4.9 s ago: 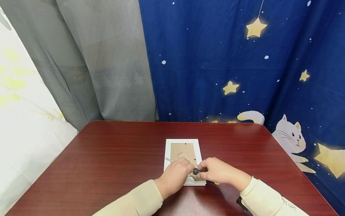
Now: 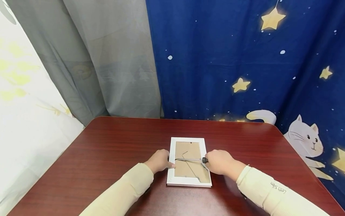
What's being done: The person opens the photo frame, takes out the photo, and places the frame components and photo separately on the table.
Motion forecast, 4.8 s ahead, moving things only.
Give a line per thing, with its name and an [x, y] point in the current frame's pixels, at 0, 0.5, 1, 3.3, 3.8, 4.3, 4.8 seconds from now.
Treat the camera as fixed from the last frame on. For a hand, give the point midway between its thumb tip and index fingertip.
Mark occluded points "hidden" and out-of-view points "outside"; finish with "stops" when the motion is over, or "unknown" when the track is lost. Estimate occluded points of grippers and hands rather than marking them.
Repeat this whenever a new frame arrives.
white photo frame: [188, 161] [188, 160] [188, 160] [182, 170] [188, 162] stops
screwdriver with black and yellow handle: [204, 160] [204, 158] [202, 157] hidden [192, 151] [209, 156] [211, 160]
right hand: [207, 165] [207, 164] [205, 160] [179, 151] [199, 152] [210, 161] [208, 165]

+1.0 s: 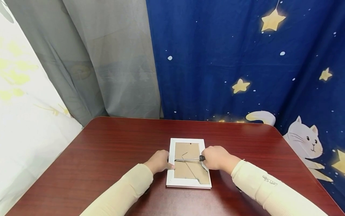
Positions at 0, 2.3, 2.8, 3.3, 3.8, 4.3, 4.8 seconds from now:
white photo frame: [188, 161] [182, 171] [188, 163] stops
screwdriver with black and yellow handle: [202, 158] hidden [192, 152] [209, 157] [211, 161] stops
right hand: [205, 161] [178, 152] [199, 153] [210, 162] [208, 166] [204, 170] [205, 169]

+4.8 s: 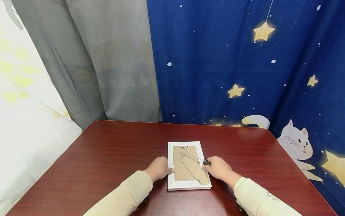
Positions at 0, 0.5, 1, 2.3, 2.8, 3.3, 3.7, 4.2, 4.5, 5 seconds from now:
screwdriver with black and yellow handle: [206, 162] [207, 161] [206, 160] [205, 158] [207, 156] [217, 163] [217, 168] [218, 172] [217, 172] [218, 169]
left hand: [167, 172] [169, 176] [170, 177] [175, 182] [163, 168] [157, 155] [158, 154] [161, 155] [161, 156] [161, 158]
right hand: [202, 169] [203, 169] [203, 167] [203, 165] [204, 161] [213, 169] [214, 174] [214, 178] [214, 177] [214, 175]

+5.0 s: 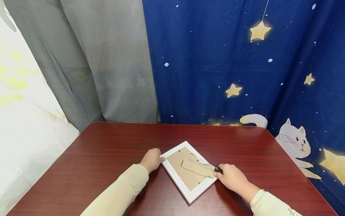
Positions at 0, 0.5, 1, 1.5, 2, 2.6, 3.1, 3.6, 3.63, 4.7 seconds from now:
screwdriver with black and yellow handle: [217, 169] [217, 166] [217, 163] [216, 161] [216, 158] [221, 157] [219, 173] [217, 174] stops
left hand: [159, 159] [158, 162] [158, 167] [157, 170] [158, 171] [158, 162] [163, 158] [165, 160] stops
right hand: [213, 175] [213, 171] [213, 169] [212, 167] [211, 164] [216, 163] [216, 178] stops

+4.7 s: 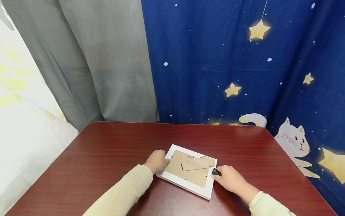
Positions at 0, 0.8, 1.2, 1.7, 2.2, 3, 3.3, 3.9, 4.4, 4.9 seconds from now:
screwdriver with black and yellow handle: [215, 172] [214, 167] [213, 165] [213, 163] [213, 162] [213, 161] [213, 160] [204, 165] [199, 162] [197, 161]
left hand: [164, 161] [163, 164] [162, 166] [162, 168] stops
right hand: [213, 179] [212, 174] [211, 172] [210, 170] [210, 168] [210, 167] [210, 166] [203, 171] [199, 167] [198, 166]

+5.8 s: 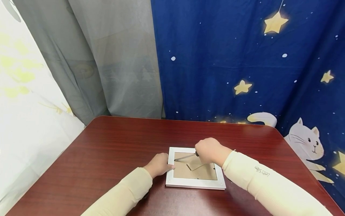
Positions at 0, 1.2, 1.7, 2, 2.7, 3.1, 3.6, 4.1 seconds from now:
white photo frame: [195, 167] [185, 174] [185, 175] [187, 173] [195, 168] stops
screwdriver with black and yellow handle: [197, 154] hidden hidden hidden [186, 154] [193, 155] [206, 157] [217, 161]

